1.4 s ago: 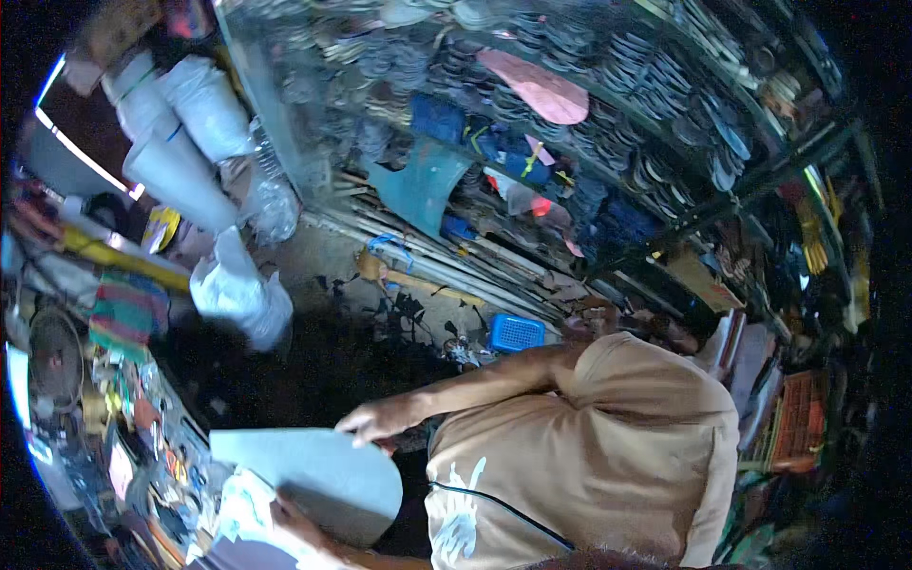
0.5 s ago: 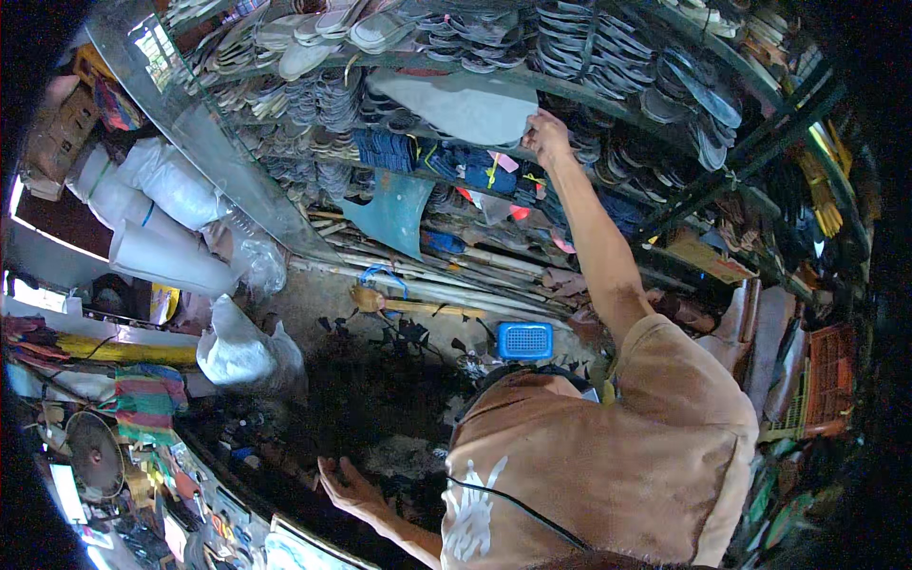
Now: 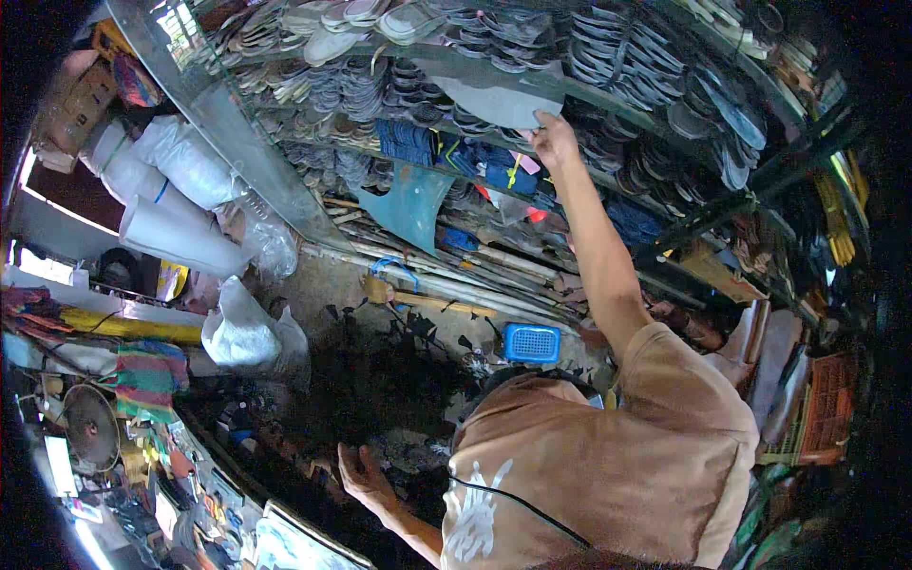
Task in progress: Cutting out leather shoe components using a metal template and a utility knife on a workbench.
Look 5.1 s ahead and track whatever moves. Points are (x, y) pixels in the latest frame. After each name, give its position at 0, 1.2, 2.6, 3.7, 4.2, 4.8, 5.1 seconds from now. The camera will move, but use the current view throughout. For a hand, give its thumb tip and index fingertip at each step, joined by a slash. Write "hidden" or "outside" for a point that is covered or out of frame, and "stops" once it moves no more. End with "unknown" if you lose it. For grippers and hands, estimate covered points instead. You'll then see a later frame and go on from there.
U-shaped metal template: (289, 549) (289, 549) outside outside outside stops
left hand: (359, 449)/(337, 444) (351, 516)/(357, 520) (360, 560)/outside outside outside outside outside
right hand: (534, 107)/(531, 100) (507, 348)/(499, 347) (263, 513)/(255, 504) (289, 566)/(288, 567) (286, 556)/(275, 547) (279, 549)/(280, 547) (276, 529)/(278, 527)

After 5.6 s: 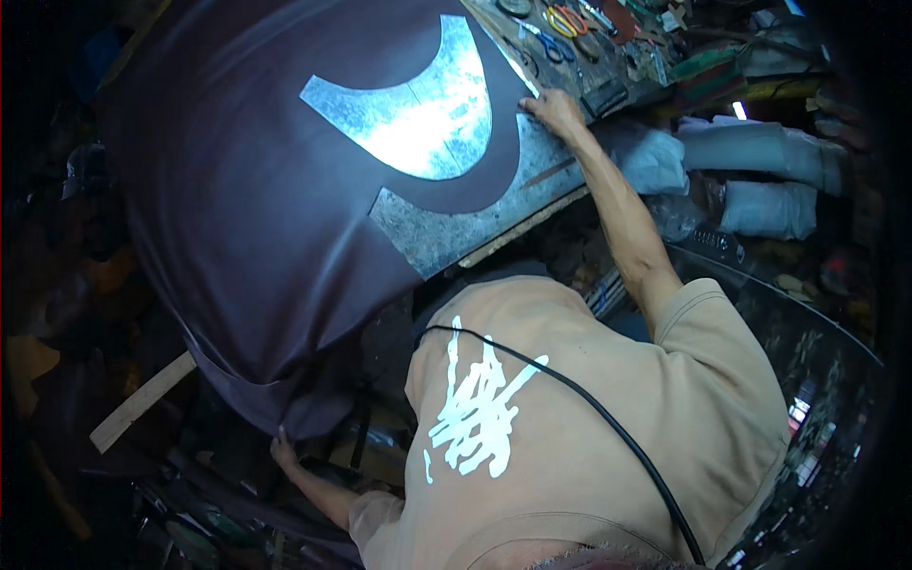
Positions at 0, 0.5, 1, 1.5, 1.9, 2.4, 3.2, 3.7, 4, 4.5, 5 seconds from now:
U-shaped metal template: (428, 125) (428, 125) (430, 128) (439, 134) (463, 153) (461, 153) stops
large dark purple leather hide: (271, 185) (266, 150) (283, 86) stops
left hand: (277, 427)/(282, 436) (331, 190)/(304, 178) (325, 117)/(290, 100) (336, 119)/(301, 100) (361, 141)/(318, 114) (363, 168)/(321, 127) (365, 155)/(323, 119) stops
right hand: (521, 101)/(536, 105) (483, 45)/(484, 30) (462, 36)/(464, 22) (477, 37)/(474, 27) (497, 60)/(495, 44) (500, 78)/(500, 63) (518, 183)/(523, 153) stops

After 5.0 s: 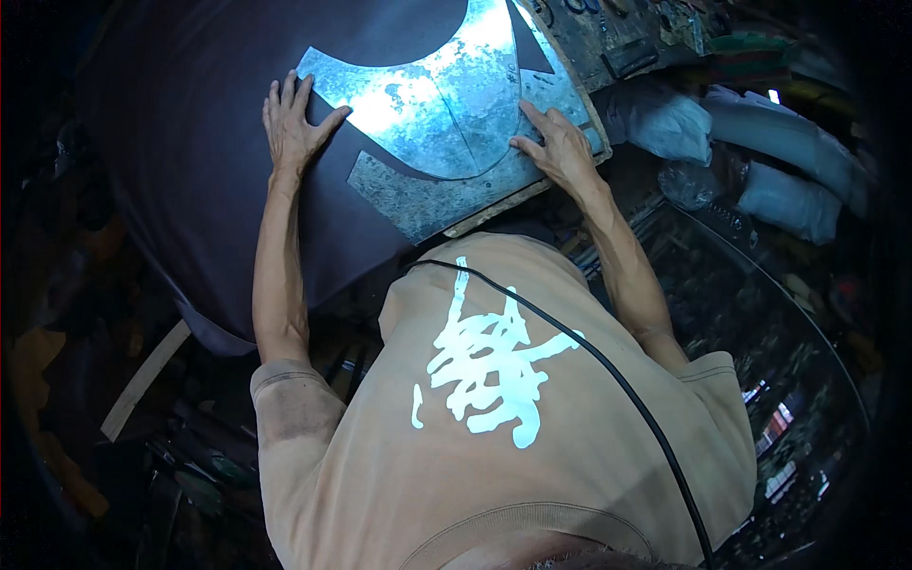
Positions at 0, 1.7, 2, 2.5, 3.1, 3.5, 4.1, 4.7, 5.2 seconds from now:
utility knife: outside outside outside outside outside (339, 91) (322, 80) (326, 82) (338, 105)
left hand: (346, 111)/(308, 75) (341, 131)/(301, 87) (350, 133)/(307, 82) (341, 146)/(298, 92) (344, 132)/(324, 91) unknown
right hand: (517, 143)/(526, 104) (527, 113)/(537, 87) (605, 0)/outside outside outside (347, 105)/(341, 86) (324, 81)/(320, 70) (331, 83)/(324, 71) (347, 108)/(349, 94)

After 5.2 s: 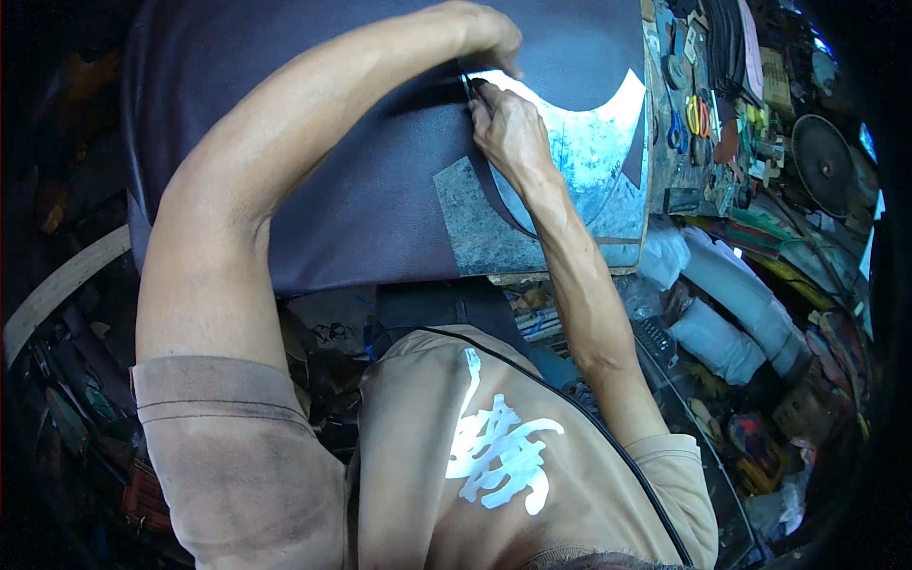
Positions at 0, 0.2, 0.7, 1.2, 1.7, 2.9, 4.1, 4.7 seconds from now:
utility knife: (473, 93) (487, 122) (515, 204) (529, 224) (544, 246) (582, 248) (630, 232) (491, 17)
left hand: (514, 82)/(492, 64) (481, 93)/(492, 75) (466, 99)/(481, 71) (514, 183)/(527, 125) (514, 191)/(523, 129) (531, 224)/(530, 136) (486, 108)/(481, 101) (491, 120)/(474, 54)
right hand: (479, 102)/(481, 88) (489, 129)/(487, 113) (516, 206)/(513, 184) (520, 222)/(514, 203) (549, 249)/(540, 230) (585, 243)/(570, 230) (626, 222)/(617, 199) (478, 24)/(460, 15)

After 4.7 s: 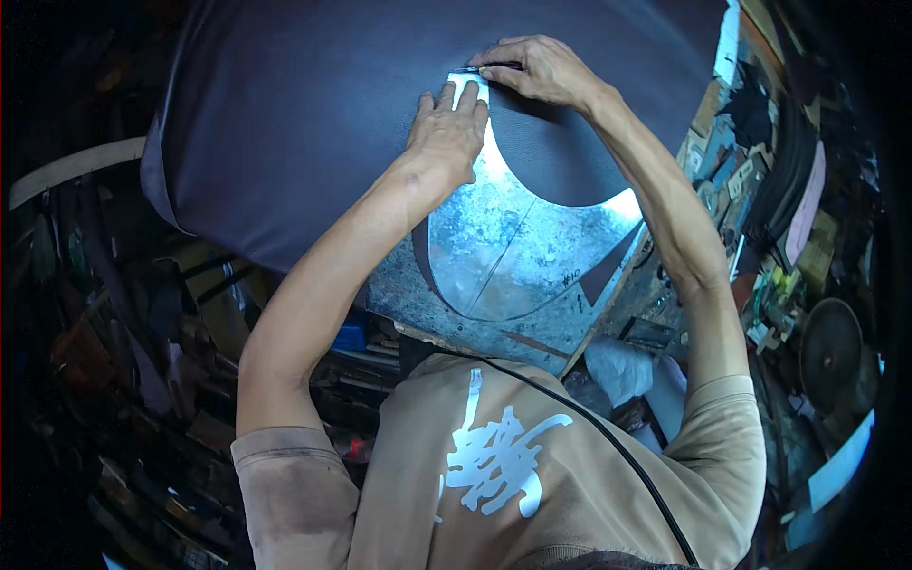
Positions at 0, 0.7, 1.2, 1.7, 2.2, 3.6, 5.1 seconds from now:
utility knife: (487, 68) (479, 72) (515, 70) (520, 73) (502, 97) (545, 204) (643, 177)
right hand: (489, 72)/(479, 58) (485, 70)/(478, 59) (519, 69)/(511, 59) (524, 75)/(517, 62) (497, 94)/(508, 83) (549, 209)/(543, 192) (658, 177)/(643, 174)

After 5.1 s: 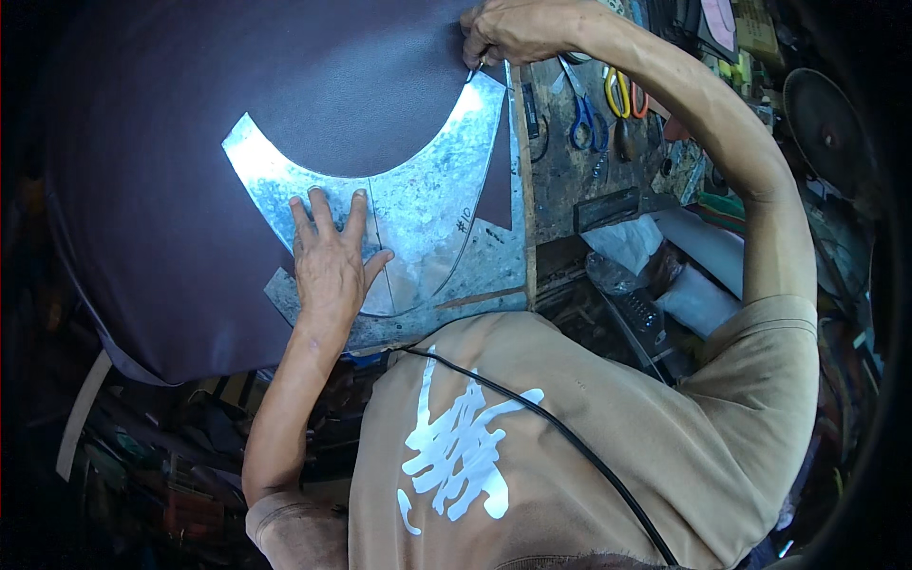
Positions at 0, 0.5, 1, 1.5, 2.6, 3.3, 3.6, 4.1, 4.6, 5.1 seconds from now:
utility knife: (477, 64) (491, 42) (524, 58) (497, 79) (518, 98) (521, 99) (534, 88) (509, 105) (504, 106) (498, 143)
left hand: (383, 255)/(359, 193) (383, 254)/(360, 192) (422, 210)/(415, 156) (450, 156)/(468, 101) (451, 157)/(480, 95) (449, 155)/(477, 94) (458, 156)/(481, 95) (460, 157)/(492, 102) stops
right hand: (492, 53)/(477, 60) (505, 33)/(494, 39) (527, 64)/(519, 44) (501, 83)/(495, 66) (527, 104)/(520, 90) (531, 109)/(525, 94) (539, 95)/(538, 72) (507, 119)/(520, 103) (507, 114)/(516, 99) (501, 144)/(504, 130)

